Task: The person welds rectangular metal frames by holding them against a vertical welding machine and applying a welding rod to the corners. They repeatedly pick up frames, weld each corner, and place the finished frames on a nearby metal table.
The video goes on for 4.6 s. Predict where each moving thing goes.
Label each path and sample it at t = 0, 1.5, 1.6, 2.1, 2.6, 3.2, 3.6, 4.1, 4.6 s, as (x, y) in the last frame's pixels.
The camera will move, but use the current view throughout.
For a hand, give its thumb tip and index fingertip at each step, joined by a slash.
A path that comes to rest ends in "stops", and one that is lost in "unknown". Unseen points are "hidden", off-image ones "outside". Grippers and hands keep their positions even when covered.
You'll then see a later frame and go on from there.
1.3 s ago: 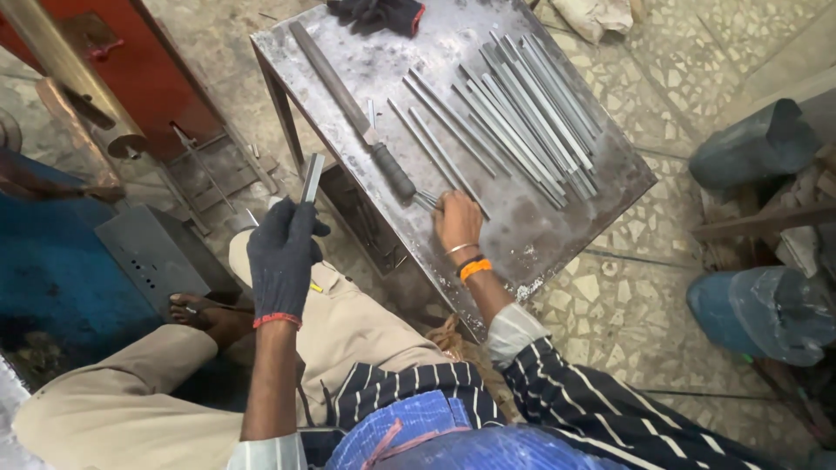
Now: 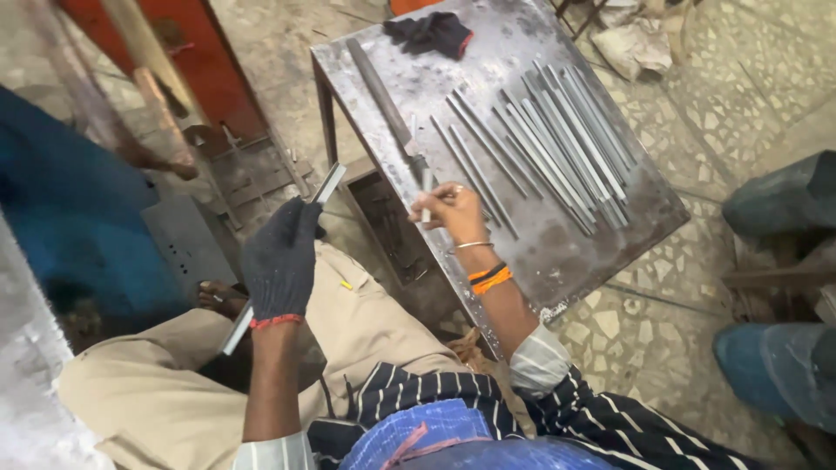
long metal angle strip: (283, 258) (72, 341) (64, 338) (11, 307) (28, 318) (91, 281) (109, 272) (321, 240) (499, 200)
short metal angle strip: (427, 196) (226, 260) (220, 260) (173, 219) (177, 236) (167, 216) (195, 193) (472, 237) (564, 251)
short metal angle strip: hidden (480, 220) (480, 220) (480, 220) (480, 220) (480, 220) (480, 220) (480, 220) (487, 203)
left hand: (312, 209)/(306, 205) (144, 278)/(137, 270) (138, 273)/(131, 266) (102, 229)/(87, 225) (107, 234)/(95, 230) (109, 289)/(90, 275) (112, 320)/(92, 313) (316, 255)/(312, 243) (386, 219)/(379, 215)
right hand: (425, 198)/(431, 196) (225, 254)/(221, 222) (216, 251)/(213, 218) (176, 211)/(175, 184) (180, 218)/(178, 188) (171, 204)/(170, 137) (180, 189)/(182, 125) (347, 243)/(331, 185) (478, 199)/(477, 188)

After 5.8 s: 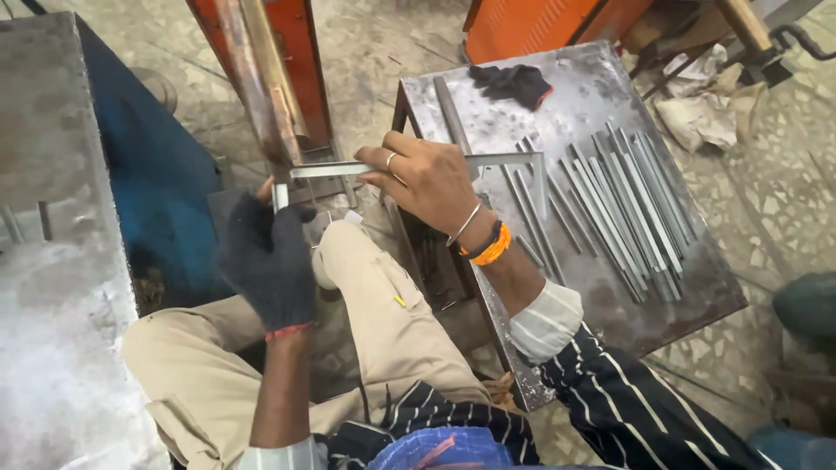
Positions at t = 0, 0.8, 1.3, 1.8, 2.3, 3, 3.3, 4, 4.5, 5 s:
long metal angle strip: (415, 164) (419, 165) (417, 156) (430, 192) (401, 215) (417, 225) (360, 272) (293, 310) (284, 304) (400, 246)
short metal angle strip: (541, 187) (532, 180) (529, 169) (457, 93) (504, 185) (494, 319) (457, 378) (394, 418) (385, 411) (291, 211)
short metal angle strip: (281, 202) (305, 212) (305, 200) (344, 268) (295, 195) (391, 117) (334, 137) (266, 170) (254, 173) (384, 144)
long metal angle strip: (525, 219) (525, 219) (525, 219) (525, 219) (534, 194) (537, 178) (459, 243) (364, 278) (355, 273) (396, 176)
rectangular metal frame: hidden hidden hidden hidden hidden hidden hidden (329, 294) (319, 289) (397, 210)
left hand: (285, 206)/(274, 184) (308, 199)/(299, 184) (303, 198)/(270, 168) (420, 235)/(438, 242) (397, 205)/(406, 202) (421, 211)/(428, 208) (361, 247)/(330, 200) (293, 287)/(258, 241) (288, 282)/(251, 239) (392, 283)/(388, 270)
right hand: (361, 180)/(362, 156) (359, 182)/(362, 164) (359, 179)/(362, 158) (440, 159)/(424, 164) (503, 202)/(503, 201) (536, 163)/(556, 155) (451, 211)/(451, 171) (335, 248)/(328, 190) (327, 246)/(320, 190) (377, 203)/(346, 155)

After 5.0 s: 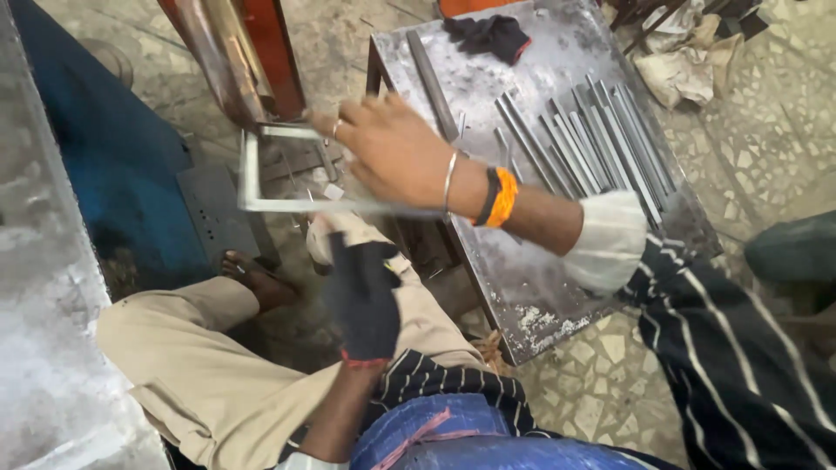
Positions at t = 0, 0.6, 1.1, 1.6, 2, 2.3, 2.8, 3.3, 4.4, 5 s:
long metal angle strip: (372, 208) (411, 148) (417, 148) (417, 165) (291, 212) (185, 243) (148, 232) (111, 206) (11, 264) outside
short metal angle strip: (350, 99) (513, 56) (522, 63) (527, 75) (171, 309) (61, 360) (1, 339) outside hidden hidden
long metal angle strip: (366, 133) (385, 68) (391, 72) (391, 88) (321, 281) (240, 309) (191, 290) (160, 254) (51, 346) (11, 372)
rectangular metal frame: (368, 170) (385, 80) (389, 84) (391, 96) (305, 241) (205, 266) (150, 236) (110, 187) (1, 310) outside
left hand: (367, 247)/(362, 234) (287, 153)/(265, 136) (284, 149)/(280, 147) (271, 167)/(248, 134) (280, 197)/(301, 196) (295, 192)/(305, 184) (138, 197)/(201, 232) (98, 183)/(166, 227) (91, 197)/(116, 243) (73, 365)/(69, 369)
right hand: (347, 163)/(309, 110) (318, 118)/(309, 103) (325, 119)/(309, 105) (326, 140)/(311, 122) (237, 241)/(216, 227) (292, 199)/(289, 132) (315, 199)/(314, 151) (291, 166)/(288, 128) (254, 224)/(274, 211) (282, 280)/(289, 266)

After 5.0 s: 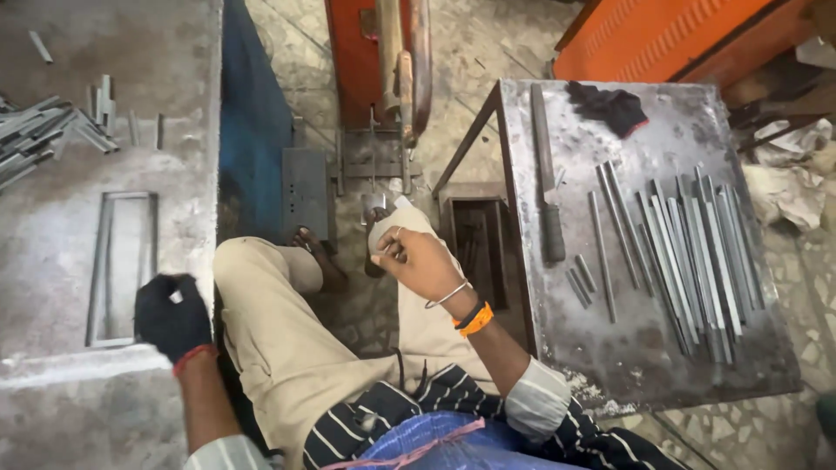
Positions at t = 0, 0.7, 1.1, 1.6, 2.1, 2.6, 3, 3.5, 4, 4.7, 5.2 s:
long metal angle strip: (602, 257) (608, 225) (623, 219) (624, 220) (597, 214) (513, 197) (467, 206) (382, 216) (354, 213) (293, 206) (285, 192)
short metal angle strip: (559, 180) (559, 180) (559, 180) (559, 180) (559, 180) (559, 180) (569, 170) (542, 171) (405, 204) (426, 176) (419, 170)
long metal angle strip: hidden hidden hidden (661, 215) (603, 236) stops
left hand: (182, 279)/(178, 282) (498, 210)/(488, 206) (520, 217)/(506, 216) (529, 219)/(514, 219) (527, 218)/(515, 220) (516, 190)/(518, 188) (482, 181)/(482, 190) (414, 185)/(407, 191) (382, 175)/(376, 172) (365, 178)/(353, 169) (360, 166)/(344, 164)
right hand: (375, 259)/(382, 248) (602, 227)/(612, 227) (623, 221)/(629, 223) (651, 208)/(659, 202) (597, 214)/(603, 216) (537, 219)/(542, 219) (572, 175)/(577, 182) (527, 172)/(538, 166) (411, 213)/(416, 193) (427, 182)/(437, 142) (411, 174)/(413, 139)

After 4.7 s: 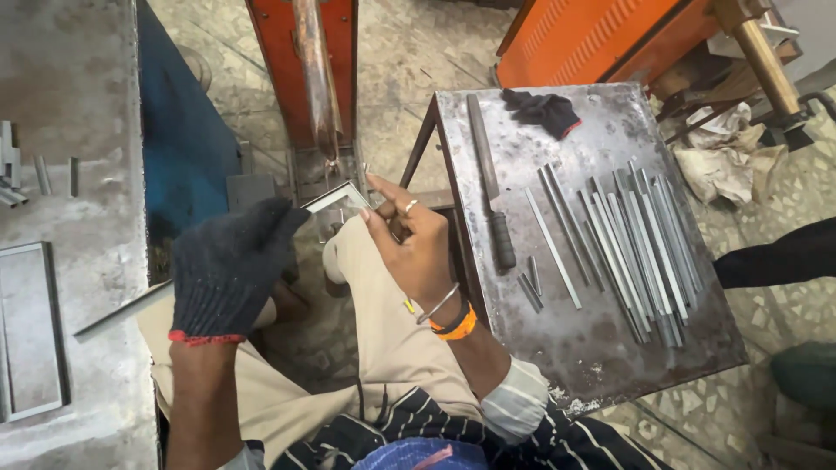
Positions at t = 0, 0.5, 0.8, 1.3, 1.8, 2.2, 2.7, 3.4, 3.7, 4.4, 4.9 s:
long metal angle strip: (213, 261) (200, 248) (192, 228) (200, 217) (287, 235) (451, 258) (459, 257) (471, 257) (471, 257) (459, 165) (462, 167)
short metal angle strip: (366, 209) (358, 202) (351, 188) (361, 186) (419, 199) (556, 271) hidden hidden hidden (575, 193) (576, 196)
short metal angle strip: (534, 275) (534, 275) (534, 275) (534, 275) (534, 275) (534, 275) (550, 257) (468, 197) (388, 200) (329, 184) (335, 183)
left hand: (299, 218)/(286, 209) (291, 206)/(274, 205) (287, 189)/(273, 180) (293, 182)/(279, 183) (292, 235)/(279, 221) (405, 262)/(407, 248) (441, 248)/(431, 236) (471, 234)/(455, 206) (399, 206)/(390, 182) (339, 189)/(326, 163) (345, 185)/(336, 166)
right hand: (367, 215)/(373, 173) (349, 207)/(348, 171) (344, 190)/(344, 159) (353, 185)/(348, 154) (417, 201)/(440, 145) (408, 275)/(416, 224) (536, 247)/(547, 247) (476, 193)/(482, 195) (419, 187)/(430, 177) (374, 172)/(380, 145) (370, 179)/(377, 150)

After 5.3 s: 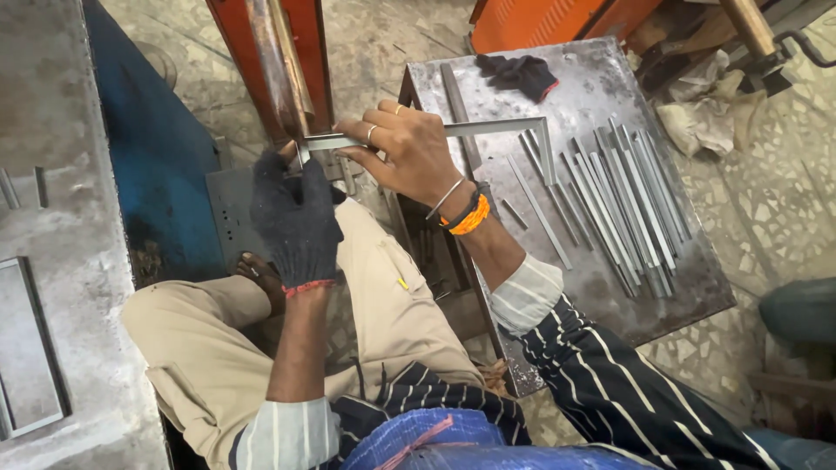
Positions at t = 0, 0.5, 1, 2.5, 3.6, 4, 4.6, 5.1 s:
long metal angle strip: (426, 133) (427, 127) (430, 123) (371, 203) (313, 208) (289, 224) (271, 280) (297, 285)
short metal angle strip: (547, 151) (551, 143) (554, 140) (472, 164) (411, 265) (390, 292) (377, 368) (389, 387)
short metal angle strip: (304, 167) (305, 165) (306, 164) (260, 186) (248, 105) (232, 110) (228, 150) (274, 147)
long metal angle strip: (539, 211) (539, 211) (539, 211) (539, 211) (542, 194) (542, 198) (431, 229) (368, 250)
left hand: (315, 164)/(296, 148) (313, 159)/(298, 142) (315, 160)/(298, 141) (368, 193)/(371, 190) (298, 194)/(295, 185) (273, 206)/(274, 194) (271, 265)/(226, 222) (297, 267)/(257, 223)
right hand: (341, 156)/(342, 127) (338, 150)/(345, 126) (340, 147)/(345, 124) (442, 206)/(435, 221) (541, 180)/(544, 184) (534, 186)/(542, 189) (414, 200)/(422, 157) (347, 230)/(348, 182)

